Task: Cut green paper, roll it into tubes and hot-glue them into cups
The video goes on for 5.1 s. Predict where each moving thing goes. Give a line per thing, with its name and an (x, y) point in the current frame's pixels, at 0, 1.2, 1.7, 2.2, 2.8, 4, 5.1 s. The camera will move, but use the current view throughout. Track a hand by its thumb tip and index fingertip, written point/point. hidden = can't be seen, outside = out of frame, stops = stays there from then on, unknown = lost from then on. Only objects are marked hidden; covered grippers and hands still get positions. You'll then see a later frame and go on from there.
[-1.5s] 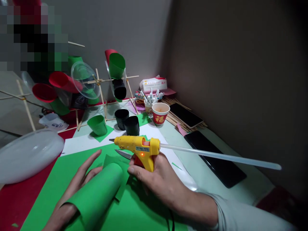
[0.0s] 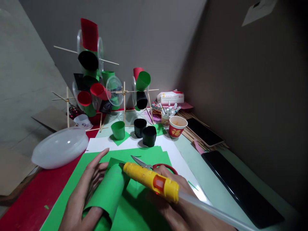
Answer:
yellow hot glue gun: (153, 182) (152, 182) (163, 157) (167, 156) (166, 162) (179, 161) (171, 172)
long green paper tube with base: (108, 191) (103, 191) (98, 176) (100, 170) (102, 162) (104, 162) (104, 166)
left hand: (101, 195)/(103, 155) (97, 188)/(96, 152) (89, 164)/(96, 146) unknown
right hand: (149, 199)/(148, 190) (155, 193)/(151, 191) (156, 166)/(150, 178) (165, 152)/(150, 171) (165, 150)/(152, 178) (173, 144)/(162, 162) (116, 187)/(112, 178)

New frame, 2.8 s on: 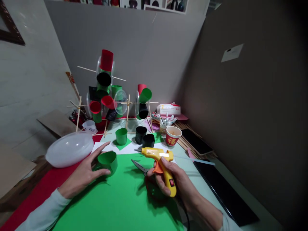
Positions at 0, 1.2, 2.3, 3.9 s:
yellow hot glue gun: (161, 160) (173, 165) (164, 170) (164, 170)
long green paper tube with base: (107, 163) (108, 163) (109, 167) (98, 122)
left hand: (112, 165)/(109, 142) (113, 163)/(103, 142) (112, 170)/(102, 145) (98, 121)/(97, 120)
right hand: (161, 154)/(149, 177) (169, 151)/(159, 166) (121, 182)/(117, 174) unknown

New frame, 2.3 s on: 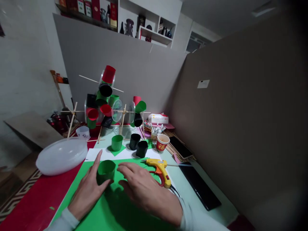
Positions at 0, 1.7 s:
long green paper tube with base: (106, 172) (97, 130)
left hand: (110, 175)/(99, 152) (97, 128)/(96, 127)

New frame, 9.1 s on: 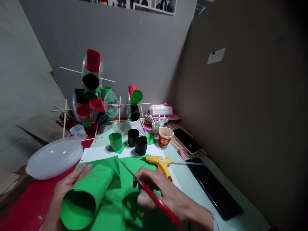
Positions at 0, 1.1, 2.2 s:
red-handled scissors: (142, 184) (136, 191) (138, 194)
right hand: (131, 203)/(140, 191) (128, 217)/(132, 196) (136, 201)/(134, 204)

